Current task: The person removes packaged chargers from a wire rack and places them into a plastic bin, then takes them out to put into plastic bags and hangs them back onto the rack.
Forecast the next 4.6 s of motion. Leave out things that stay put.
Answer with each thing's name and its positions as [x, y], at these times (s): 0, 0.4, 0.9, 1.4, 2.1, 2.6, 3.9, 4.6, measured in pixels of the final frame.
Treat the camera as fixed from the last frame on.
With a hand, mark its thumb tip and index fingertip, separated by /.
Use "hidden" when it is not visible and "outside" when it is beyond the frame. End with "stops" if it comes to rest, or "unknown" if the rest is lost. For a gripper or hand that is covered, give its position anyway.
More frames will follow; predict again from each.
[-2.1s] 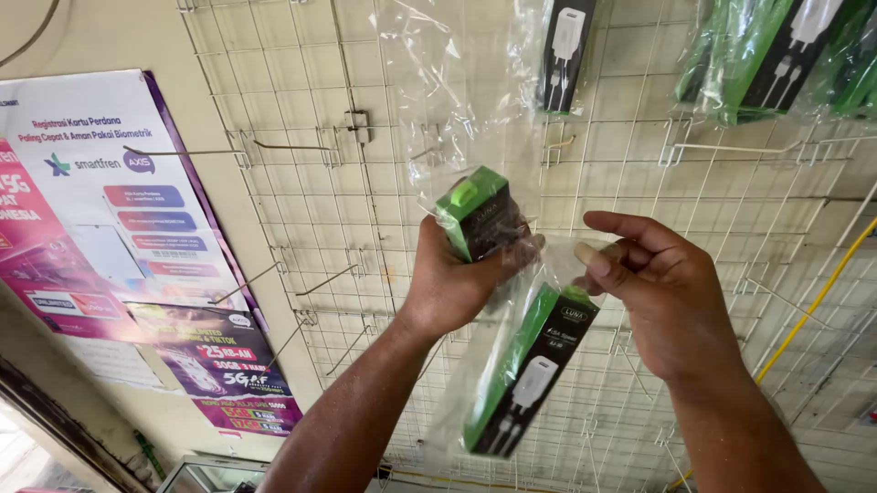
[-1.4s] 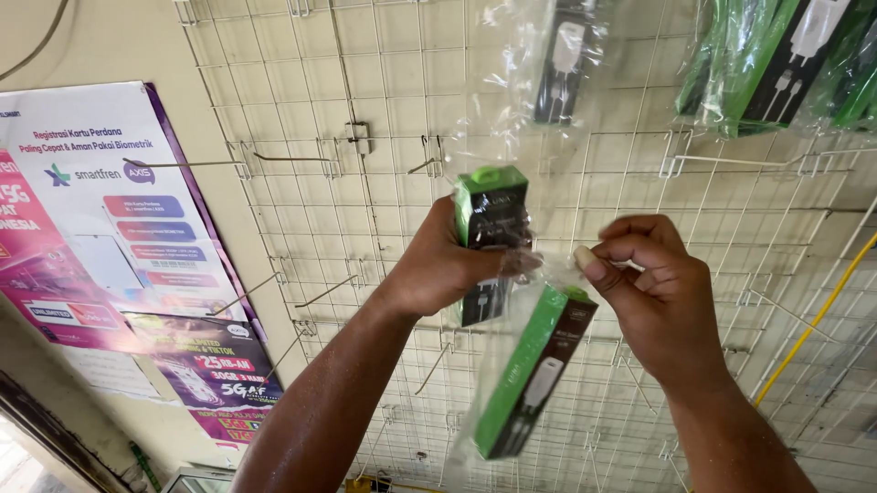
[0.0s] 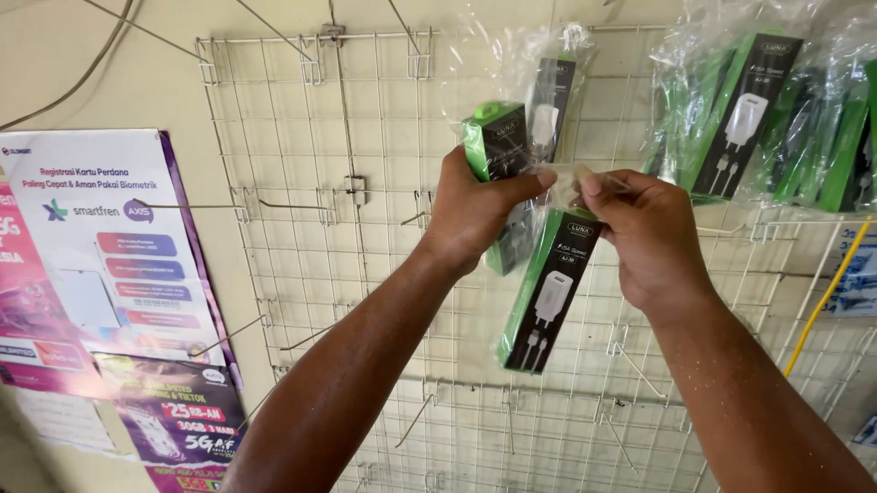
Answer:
bagged green and black charger box: [550, 292] [574, 233] [577, 131] [575, 62] [576, 62] [576, 66] [560, 96] hidden
bagged green and black charger box: [503, 178] [498, 137] [497, 19] outside outside outside [505, 37] [515, 148]
left hand: [547, 178]/[537, 169] [555, 126]/[540, 117] [547, 11]/[537, 12] outside outside outside outside [555, 132]/[552, 86]
right hand: [589, 184]/[581, 184] [593, 114]/[593, 114] outside outside outside outside outside outside

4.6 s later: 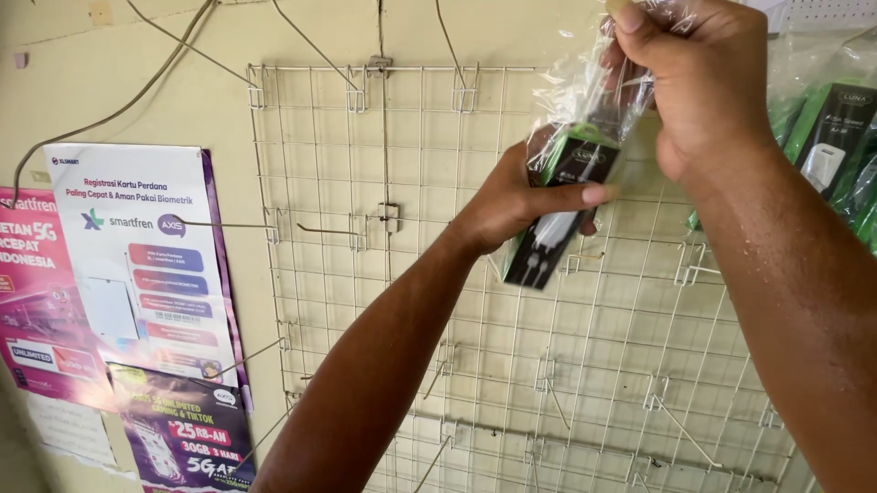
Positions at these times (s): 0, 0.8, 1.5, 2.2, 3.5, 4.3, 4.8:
bagged green and black charger box: [559, 208] [573, 229] [629, 253] [625, 277] [605, 290] [571, 276] [583, 274]
left hand: [600, 196]/[594, 151] [579, 98]/[592, 120] [588, 122]/[597, 133] [584, 125]/[594, 154] [588, 169]/[587, 192] [578, 148]/[574, 158] [577, 146]/[571, 157]
right hand: [620, 26]/[619, 34] [643, 70]/[641, 74] [673, 125]/[738, 67] [672, 156]/[673, 154] [660, 178]/[657, 168] [656, 156]/[642, 172] [623, 166]/[621, 168]

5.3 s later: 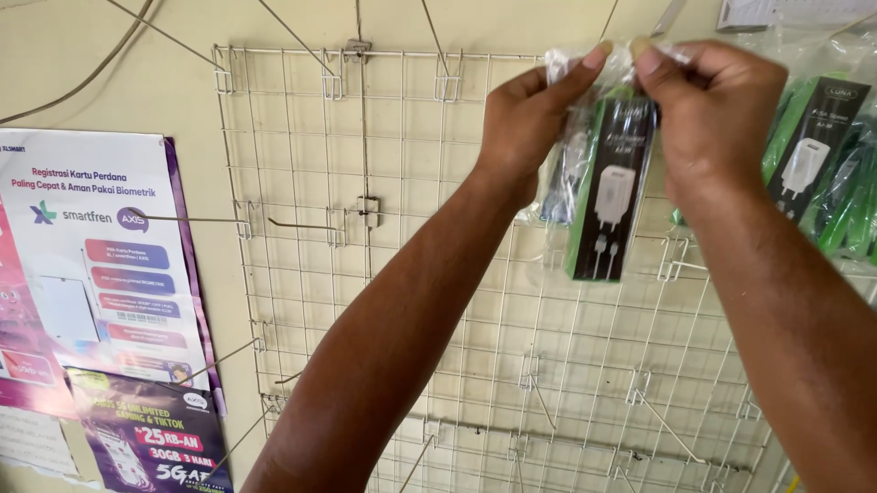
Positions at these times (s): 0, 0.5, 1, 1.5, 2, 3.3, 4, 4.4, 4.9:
bagged green and black charger box: [611, 188] [616, 114] [627, 107] [625, 123] [618, 137] [580, 126] [576, 134] [577, 142] hidden
left hand: [596, 66]/[587, 95] outside outside/[599, 15] outside/[602, 20] [611, 6]/[600, 27] [580, 7]/[564, 30] [565, 135]/[526, 121] [555, 241]/[491, 183] [527, 456]/[510, 418]
right hand: [646, 50]/[647, 61] outside outside outside [652, 25]/[654, 37] [615, 9]/[620, 48] [596, 126]/[598, 109] [640, 241]/[652, 196] [546, 446]/[551, 401]

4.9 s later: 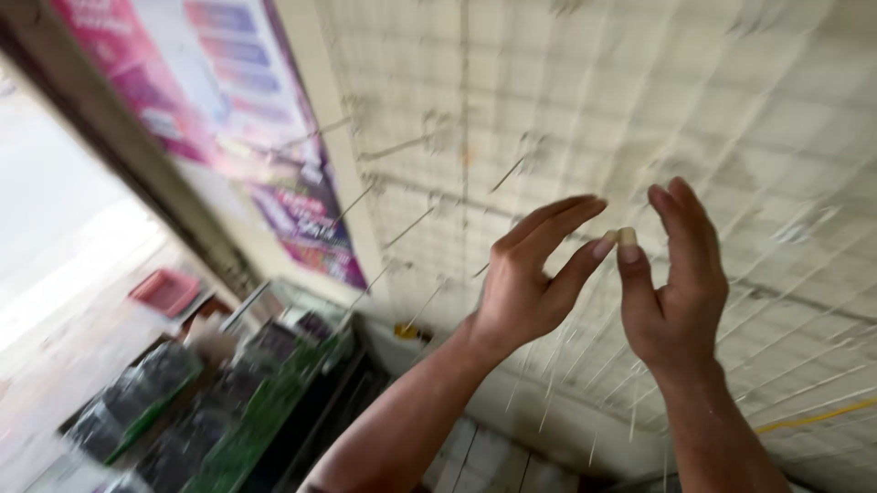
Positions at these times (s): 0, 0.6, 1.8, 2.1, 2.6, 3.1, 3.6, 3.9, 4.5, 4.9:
left hand: [603, 245]/[595, 206] [460, 373]/[459, 351] [377, 457]/[376, 446] [365, 470]/[362, 463] [379, 486]/[371, 469] [385, 478]/[378, 470] [388, 470]/[384, 476] [385, 471]/[377, 470] [385, 479]/[385, 472] [397, 478]/[393, 464]
right hand: [629, 243]/[655, 196] [473, 384]/[484, 346] [378, 466]/[383, 446] [365, 478]/[372, 460] [380, 486]/[389, 478] [385, 476]/[391, 472] [388, 475]/[387, 477] [387, 475]/[390, 471] [390, 462]/[393, 460] [393, 466]/[400, 453]

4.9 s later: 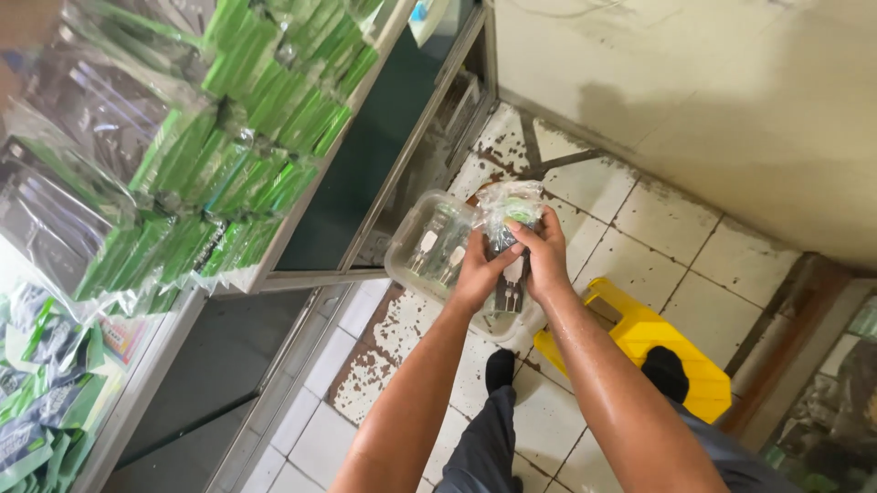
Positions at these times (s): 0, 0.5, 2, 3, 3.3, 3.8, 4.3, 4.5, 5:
bagged green and black charger box: [513, 266] [569, 302] hidden hidden hidden hidden hidden hidden hidden
bagged green and black charger box: [499, 252] [555, 284] hidden hidden hidden hidden hidden hidden hidden
left hand: [518, 247]/[500, 223] [578, 282]/[568, 252] unknown
right hand: [513, 224]/[523, 202] [587, 262]/[596, 234] unknown

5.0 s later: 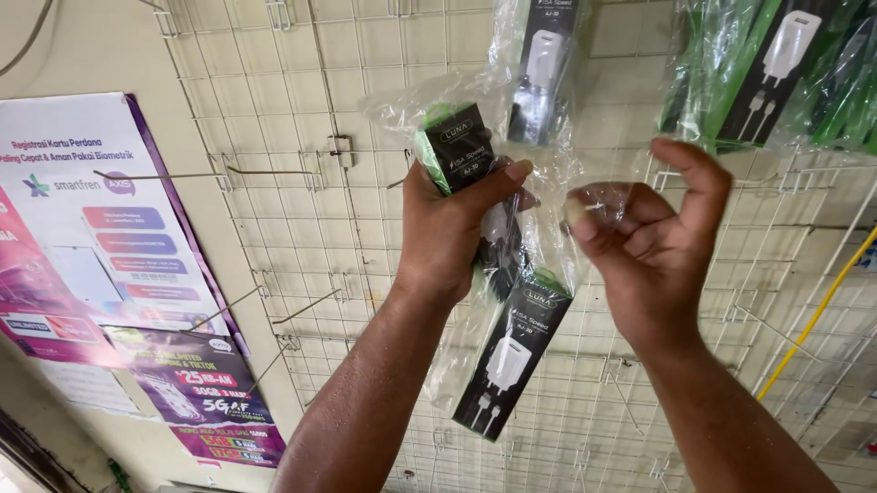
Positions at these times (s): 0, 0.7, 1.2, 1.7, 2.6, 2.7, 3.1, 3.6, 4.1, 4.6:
bagged green and black charger box: [511, 356] [547, 355] [587, 325] [575, 310] [591, 144] [589, 108] [575, 24] outside outside outside
bagged green and black charger box: [473, 199] [486, 205] [432, 177] [478, 140] outside outside outside outside outside outside
left hand: [520, 172]/[505, 157] [514, 171]/[511, 145] [486, 151]/[465, 141] [542, 162]/[517, 103] outside outside outside outside outside outside
right hand: [586, 208]/[656, 158] [595, 217]/[603, 193] [608, 196]/[616, 193] [611, 129]/[616, 134] outside outside outside outside outside outside

